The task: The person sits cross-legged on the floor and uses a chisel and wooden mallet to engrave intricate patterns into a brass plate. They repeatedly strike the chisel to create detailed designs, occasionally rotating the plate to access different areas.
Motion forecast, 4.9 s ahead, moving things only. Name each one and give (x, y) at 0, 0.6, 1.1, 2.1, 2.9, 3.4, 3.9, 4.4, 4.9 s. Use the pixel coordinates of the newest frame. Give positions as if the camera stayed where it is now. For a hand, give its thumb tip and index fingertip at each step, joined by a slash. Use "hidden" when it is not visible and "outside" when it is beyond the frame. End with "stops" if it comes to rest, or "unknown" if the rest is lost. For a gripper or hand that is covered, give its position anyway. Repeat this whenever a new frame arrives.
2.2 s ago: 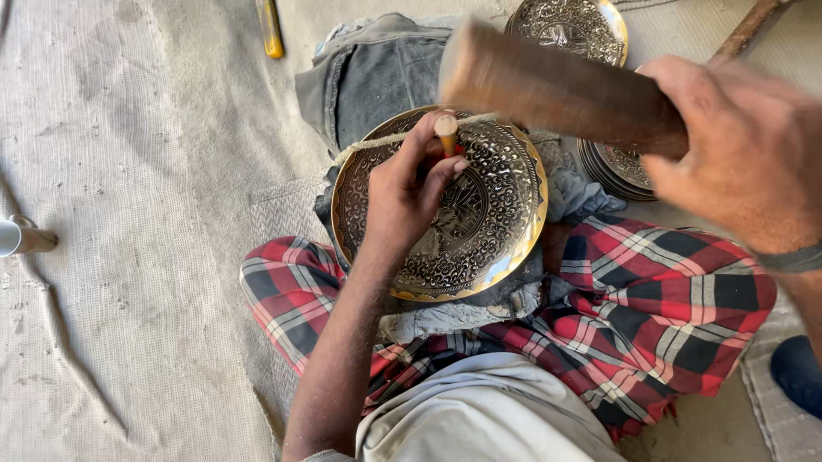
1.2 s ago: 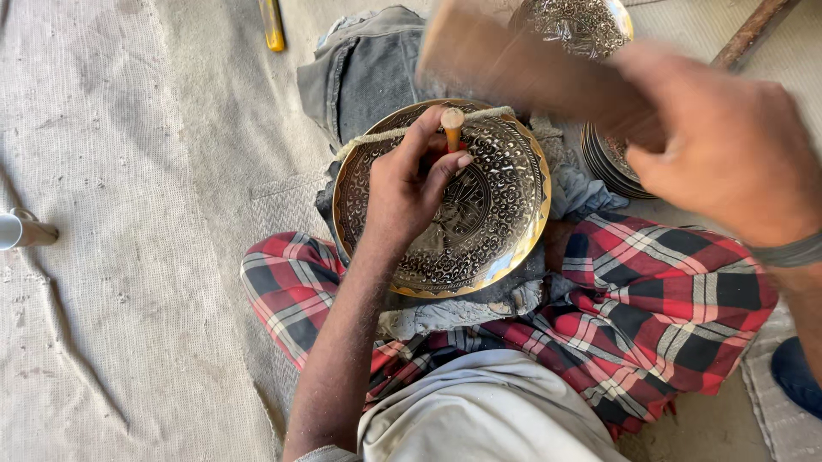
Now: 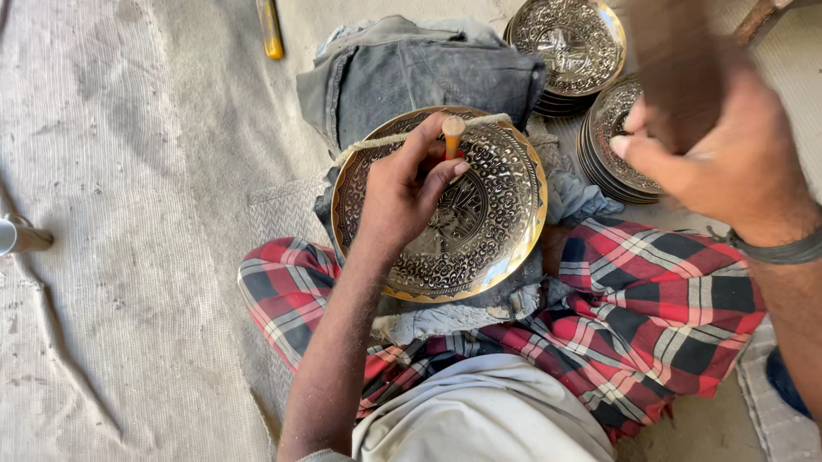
orange-handled chisel: (452, 148) (453, 148) (454, 150) (455, 153) (459, 152) (444, 163) (417, 145) (424, 127) (425, 128)
wooden mallet stick: (678, 80) (593, 116) (613, 113) (659, 110) (643, 134) (592, 178) (619, 189) (570, 63) (563, 96)
left hand: (460, 168)/(446, 116) (458, 171)/(448, 119) (463, 172)/(455, 119) (462, 176)/(456, 118) (464, 175)/(465, 119) (441, 175)/(439, 133) (433, 156)/(400, 125) (439, 143)/(410, 96) (438, 143)/(415, 96)
right hand: (622, 141)/(655, 64) (633, 166)/(630, 91) (629, 171)/(651, 84) (620, 183)/(640, 127) (618, 193)/(651, 128) (601, 228)/(623, 167) (585, 254)/(611, 196) (626, 130)/(608, 23) (637, 126)/(595, 30)

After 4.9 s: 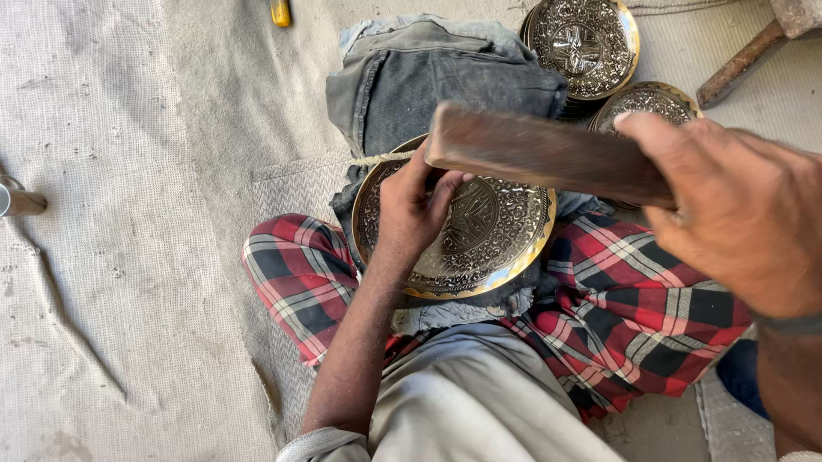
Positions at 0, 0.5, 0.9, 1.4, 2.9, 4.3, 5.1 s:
wooden mallet stick: (591, 164) (621, 133) (592, 150) (753, 103) (599, 174) (604, 176) (610, 147)
left hand: (462, 172)/(447, 129) (460, 173)/(446, 130) (462, 172)/(448, 125) (465, 176)/(452, 136) (463, 178)/(457, 130) (467, 185)/(462, 132) (469, 185)/(469, 132)
right hand: (648, 197)/(631, 121) (617, 195)/(668, 96) (641, 211)/(639, 124) (642, 171)/(675, 128) (653, 209)/(646, 147) (640, 213)/(633, 151) (615, 205)/(642, 135)

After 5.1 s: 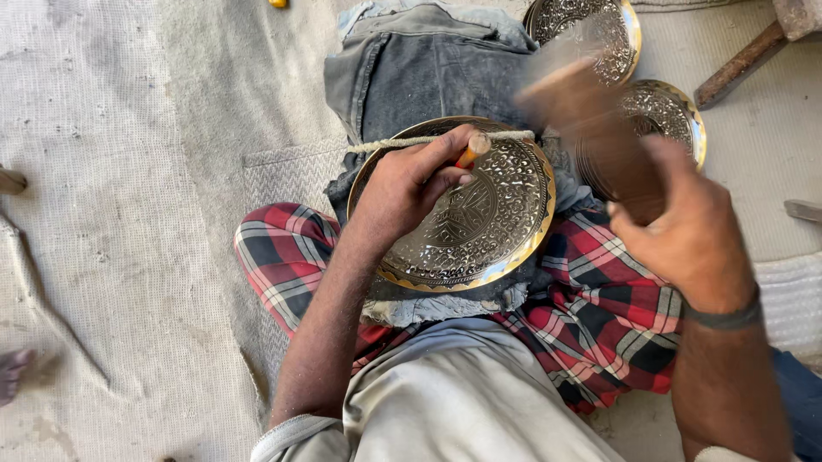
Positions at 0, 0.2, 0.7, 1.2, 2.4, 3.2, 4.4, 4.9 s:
wooden mallet stick: (610, 148) (596, 154) (608, 153) (586, 146) (597, 153) (600, 134) (644, 136) (583, 174)
left hand: (471, 180)/(473, 126) (470, 179)/(473, 124) (467, 177)/(472, 124) (464, 169)/(468, 118) (466, 174)/(469, 124) (462, 165)/(460, 114) stops
right hand: (613, 205)/(642, 137) (611, 211)/(636, 141) (609, 209)/(644, 140) (636, 205)/(644, 143) (612, 218)/(642, 145) (628, 184)/(650, 117) (606, 185)/(643, 130) (609, 228)/(634, 155)

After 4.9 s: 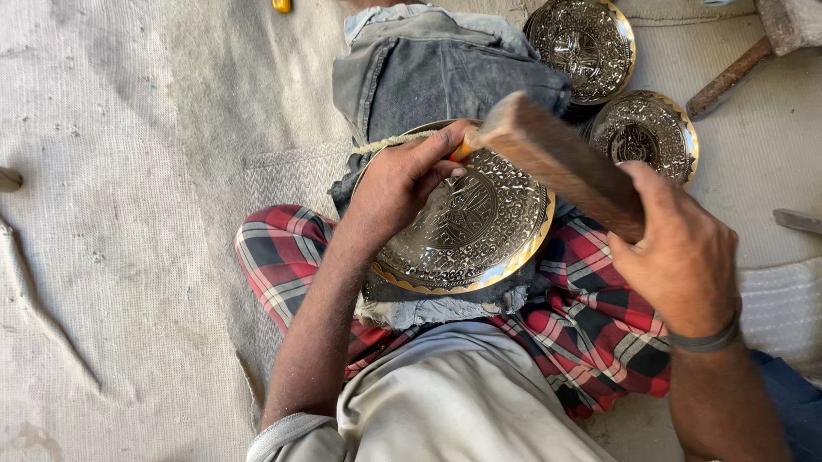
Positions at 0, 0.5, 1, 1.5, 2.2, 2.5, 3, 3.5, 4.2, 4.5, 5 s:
orange-handled chisel: (461, 153) (351, 127) (434, 160) (453, 170) stops
wooden mallet stick: (581, 177) (588, 196) (629, 157) (601, 133) (598, 129) (596, 167) (580, 151) (594, 139) (592, 167) (596, 133) (583, 171)
large engraved brass plate: (453, 207) (458, 210) (477, 198) (465, 198) stops
left hand: (461, 170)/(467, 120) (361, 132)/(323, 95) (441, 181)/(413, 143) (463, 186)/(450, 140) (460, 183)/(450, 138) (457, 180)/(453, 136) (458, 181)/(454, 141) (458, 181)/(456, 136) (457, 181)/(453, 138) (455, 180)/(454, 140) (459, 187)/(456, 144)
right hand: (606, 230)/(630, 158) (533, 238)/(567, 199) (563, 213)/(598, 181) (584, 191)/(623, 114) (618, 186)/(639, 104) (639, 189)/(618, 126) (626, 201)/(627, 124) (623, 199)/(643, 120) (618, 192)/(626, 115) (615, 199)/(643, 110) (620, 212)/(618, 135)

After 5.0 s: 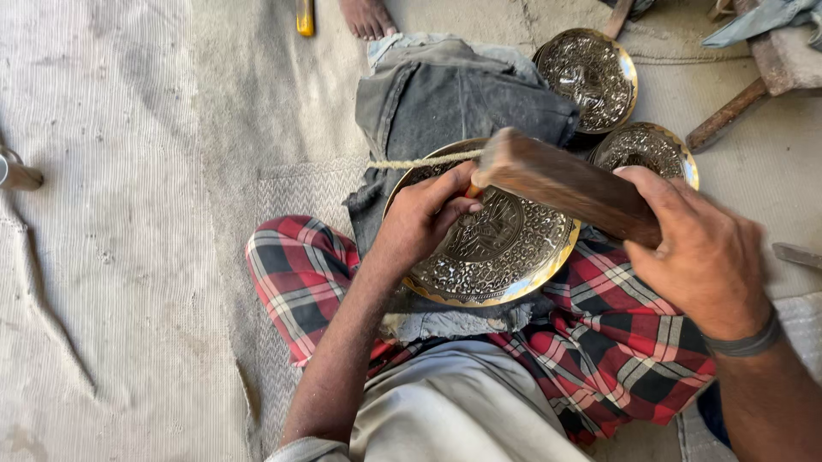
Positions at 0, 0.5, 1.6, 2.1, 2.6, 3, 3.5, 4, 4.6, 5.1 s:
orange-handled chisel: (473, 191) (469, 186) (467, 188) (466, 190) (464, 189) (274, 270) (442, 187) (453, 183) stops
wooden mallet stick: (595, 199) (588, 187) (601, 167) (604, 196) (578, 195) (660, 260) (627, 219) (674, 126) (580, 147) (583, 156)
left hand: (477, 208)/(477, 167) (476, 207)/(478, 159) (472, 206)/(470, 167) (471, 204)/(470, 162) (469, 204)/(476, 161) (284, 264)/(254, 246) (447, 209)/(431, 166) (456, 198)/(446, 151) stops
right hand: (628, 239)/(629, 168) (629, 241)/(638, 172) (621, 225)/(640, 145) (632, 232)/(627, 163) (620, 249)/(621, 183) (603, 296)/(647, 267) (577, 265)/(610, 230) (584, 193)/(620, 141) (596, 202)/(608, 137) (594, 205)/(610, 135)

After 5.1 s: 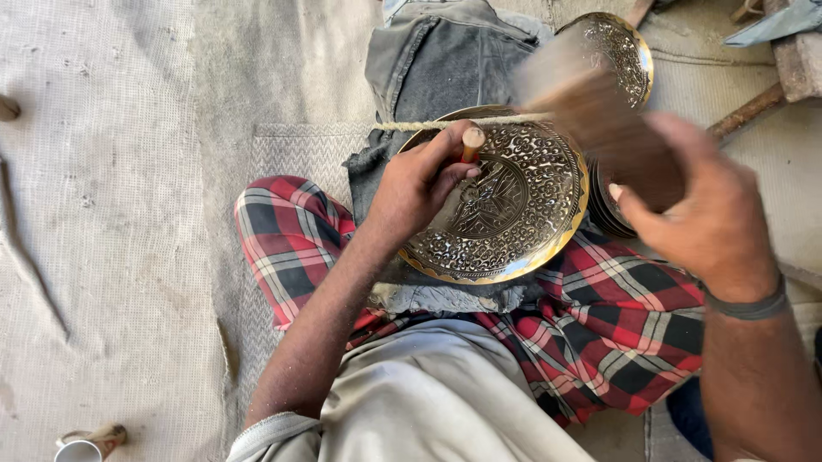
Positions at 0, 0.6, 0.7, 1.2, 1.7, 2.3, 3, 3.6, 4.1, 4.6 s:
wooden mallet stick: (616, 139) (642, 129) (595, 146) (612, 149) (607, 156) (597, 155) (598, 172) (618, 144) (611, 141) (613, 156)
left hand: (476, 172)/(471, 122) (480, 177)/(475, 133) (480, 176)/(477, 131) (481, 175)/(479, 128) (481, 178)/(482, 132) (480, 179)/(482, 131) (481, 174)/(487, 130) (483, 172)/(488, 127) stops
right hand: (619, 193)/(652, 118) (624, 186)/(662, 113) (635, 199)/(645, 133) (625, 202)/(651, 137) (625, 207)/(648, 144) (626, 218)/(642, 157) (622, 230)/(647, 163) (622, 203)/(659, 139) (624, 197)/(653, 135) (613, 206)/(649, 148)

